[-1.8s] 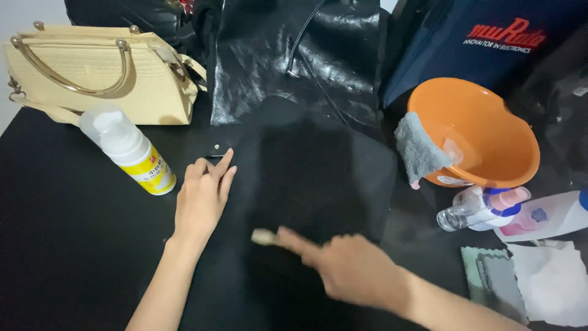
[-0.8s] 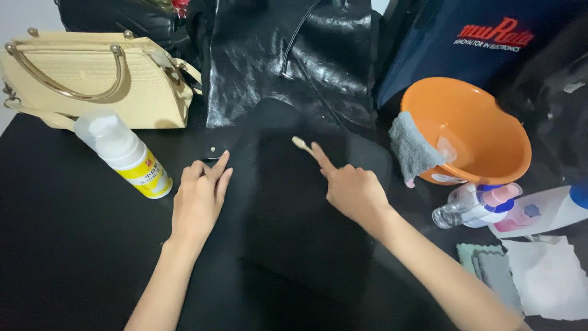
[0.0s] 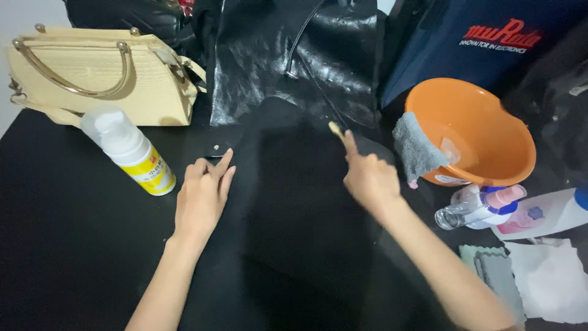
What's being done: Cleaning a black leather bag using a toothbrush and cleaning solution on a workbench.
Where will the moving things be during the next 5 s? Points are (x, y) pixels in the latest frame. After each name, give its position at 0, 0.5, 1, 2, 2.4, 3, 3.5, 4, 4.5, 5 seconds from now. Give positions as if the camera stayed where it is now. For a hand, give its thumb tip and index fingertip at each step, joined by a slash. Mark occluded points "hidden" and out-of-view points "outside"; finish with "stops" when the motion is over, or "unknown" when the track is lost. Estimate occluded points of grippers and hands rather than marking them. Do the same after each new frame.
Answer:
cream-colored toothbrush: (338, 131) (341, 130) (317, 205) (299, 196) (348, 137) (341, 125) (286, 205) (283, 207) (310, 161) (311, 134)
right hand: (350, 161)/(348, 137) (356, 154)/(351, 128) (370, 242)/(333, 206) (331, 221)/(328, 216) (362, 161)/(357, 145) (353, 149)/(350, 130) (340, 233)/(299, 201) (322, 231)/(315, 224) (342, 186)/(333, 179) (336, 155)/(324, 136)

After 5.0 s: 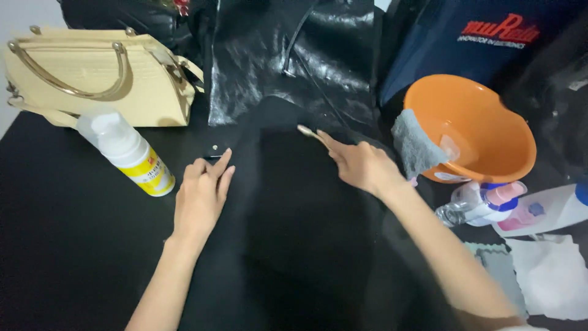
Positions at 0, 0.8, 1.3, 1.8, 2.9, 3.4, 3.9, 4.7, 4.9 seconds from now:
cream-colored toothbrush: (310, 132) (311, 134) (317, 133) (304, 142) (305, 150) (292, 176) (304, 164) (275, 211) (300, 172)
right hand: (335, 153)/(323, 135) (335, 155)/(327, 149) (344, 145)/(327, 130) (336, 149)/(320, 134) (333, 166)/(316, 144) (325, 190)/(302, 169) (333, 179)/(316, 158) (314, 234)/(285, 208) (325, 194)/(310, 165)

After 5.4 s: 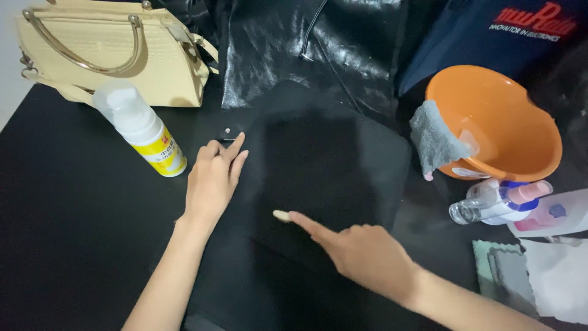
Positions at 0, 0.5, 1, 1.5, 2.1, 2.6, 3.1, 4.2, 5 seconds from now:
cream-colored toothbrush: (284, 216) (300, 190) (286, 237) (287, 238) (292, 242) (317, 203) (298, 240) (319, 191) (337, 145)
right hand: (320, 244)/(295, 212) (331, 215)/(311, 188) (334, 255)/(299, 235) (332, 261)/(300, 237) (337, 260)/(306, 238) (355, 227)/(332, 197) (349, 271)/(313, 239) (356, 206)/(333, 185) (367, 163)/(351, 149)

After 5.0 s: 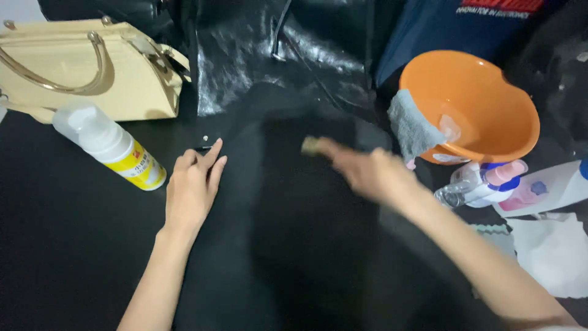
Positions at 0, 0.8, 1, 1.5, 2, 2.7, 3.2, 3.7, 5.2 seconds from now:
cream-colored toothbrush: (312, 145) (324, 117) (339, 112) (334, 127) (341, 120) (336, 128) (319, 148) (330, 146) (302, 210)
right hand: (342, 161)/(327, 148) (343, 141)/(330, 118) (354, 131)/(346, 113) (357, 145)/(343, 129) (363, 138)/(348, 122) (359, 146)/(343, 130) (348, 162)/(333, 153) (355, 158)/(338, 150) (339, 231)/(310, 203)

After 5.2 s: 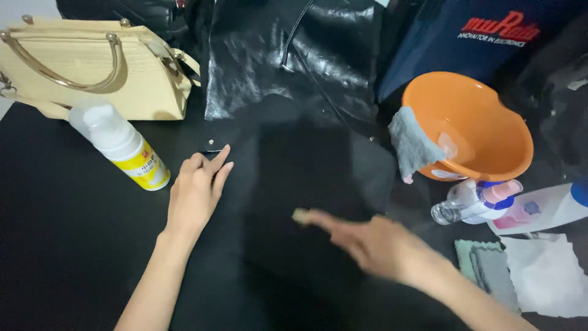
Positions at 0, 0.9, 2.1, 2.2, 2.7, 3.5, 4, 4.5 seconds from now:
cream-colored toothbrush: (302, 217) (324, 205) (305, 252) (309, 237) (319, 235) (305, 256) (302, 257) (326, 205)
right hand: (339, 240)/(310, 211) (357, 224)/(334, 207) (352, 272)/(322, 251) (351, 266)/(324, 236) (358, 260)/(335, 231) (363, 280)/(323, 255) (347, 285)/(316, 251) (372, 234)/(333, 206)

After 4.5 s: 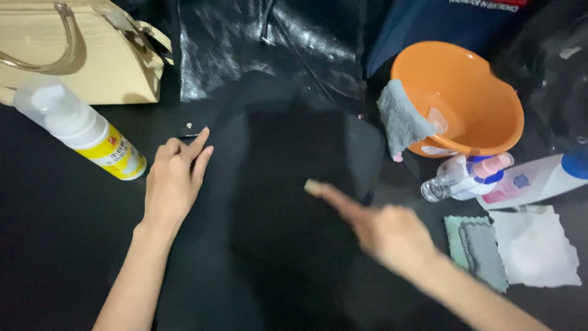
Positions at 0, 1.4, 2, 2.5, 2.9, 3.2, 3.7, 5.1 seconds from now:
cream-colored toothbrush: (314, 188) (306, 193) (304, 193) (338, 133) (340, 120) (343, 113) (320, 145) (338, 143)
left hand: (207, 154)/(205, 127) (238, 170)/(211, 124) stops
right hand: (362, 216)/(322, 188) (350, 215)/(322, 192) (339, 220)/(320, 188) (362, 155)/(352, 128) (356, 149)/(347, 115) (362, 143)/(353, 112) (357, 183)/(329, 146) (372, 178)/(351, 140)

